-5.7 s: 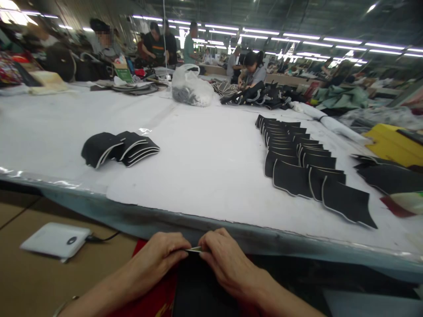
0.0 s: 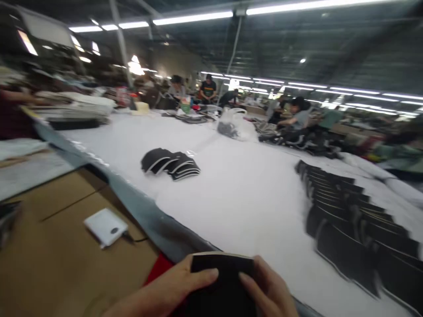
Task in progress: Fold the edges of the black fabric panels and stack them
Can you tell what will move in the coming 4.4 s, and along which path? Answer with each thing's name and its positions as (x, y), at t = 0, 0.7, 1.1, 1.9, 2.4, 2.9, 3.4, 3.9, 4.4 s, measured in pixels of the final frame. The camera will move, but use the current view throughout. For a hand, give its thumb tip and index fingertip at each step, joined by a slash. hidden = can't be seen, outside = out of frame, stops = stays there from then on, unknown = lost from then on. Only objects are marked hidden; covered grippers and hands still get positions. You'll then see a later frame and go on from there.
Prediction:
black fabric panel: (221, 286) outside outside outside outside outside outside outside outside
left hand: (222, 268)/(227, 265) (221, 280)/(218, 290) (223, 282)/(219, 291) (213, 285)/(209, 292) (221, 271)/(217, 290) (217, 293)/(214, 312) (222, 296)/(217, 312) (228, 297)/(231, 316) (238, 294)/(226, 310)
right hand: (247, 277)/(243, 279) (240, 301)/(235, 285) (228, 297)/(227, 292) (223, 300)/(227, 302) (235, 300)/(236, 307) (231, 296)/(230, 302) (230, 292)/(230, 303) (238, 310)/(235, 302) (244, 311)/(243, 309)

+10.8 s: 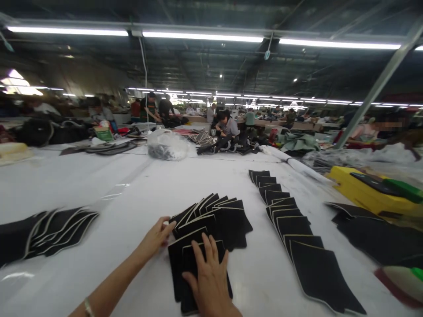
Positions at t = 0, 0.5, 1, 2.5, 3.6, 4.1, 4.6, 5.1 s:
black fabric panel: (205, 277) (186, 312) outside outside outside outside outside outside
black fabric panel: (183, 251) (192, 286) stops
fanned bunch of black panels: (213, 222) (205, 230) stops
left hand: (177, 222)/(174, 221) (153, 274)/(161, 266) (87, 278)/(97, 275) outside outside outside outside outside
right hand: (193, 271)/(192, 240) (200, 272)/(193, 275) (152, 293)/(151, 296) outside outside outside outside outside

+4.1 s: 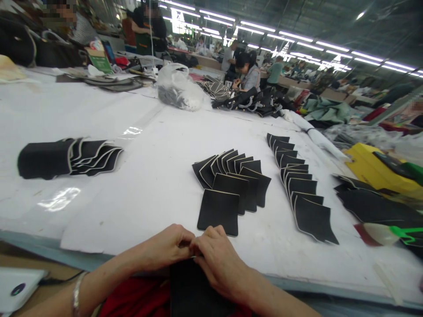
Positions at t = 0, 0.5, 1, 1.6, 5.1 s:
stack of folded black panels: (70, 158) (70, 158) (70, 158) (70, 158) (167, 127)
left hand: (194, 251)/(189, 264) (192, 239)/(191, 256) (185, 253)/(192, 262) (188, 255)/(193, 263) (168, 124)/(159, 115)
right hand: (199, 258)/(195, 256) (200, 255)/(198, 251) (196, 251)/(191, 252) (195, 251)/(197, 258) (174, 117)/(178, 116)

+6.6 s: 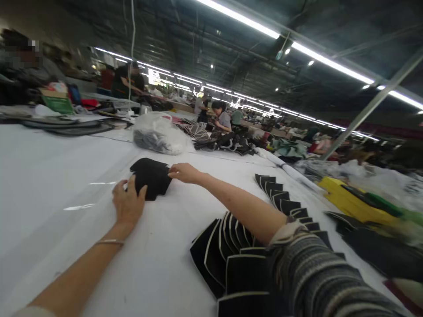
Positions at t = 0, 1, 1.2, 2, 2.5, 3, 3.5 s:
black fabric panel: (248, 306) outside outside hidden hidden hidden hidden
stack of folded black panels: (151, 177) (155, 189) stops
left hand: (147, 186)/(136, 176) outside outside outside outside outside outside
right hand: (168, 176)/(170, 174) outside outside outside outside unknown

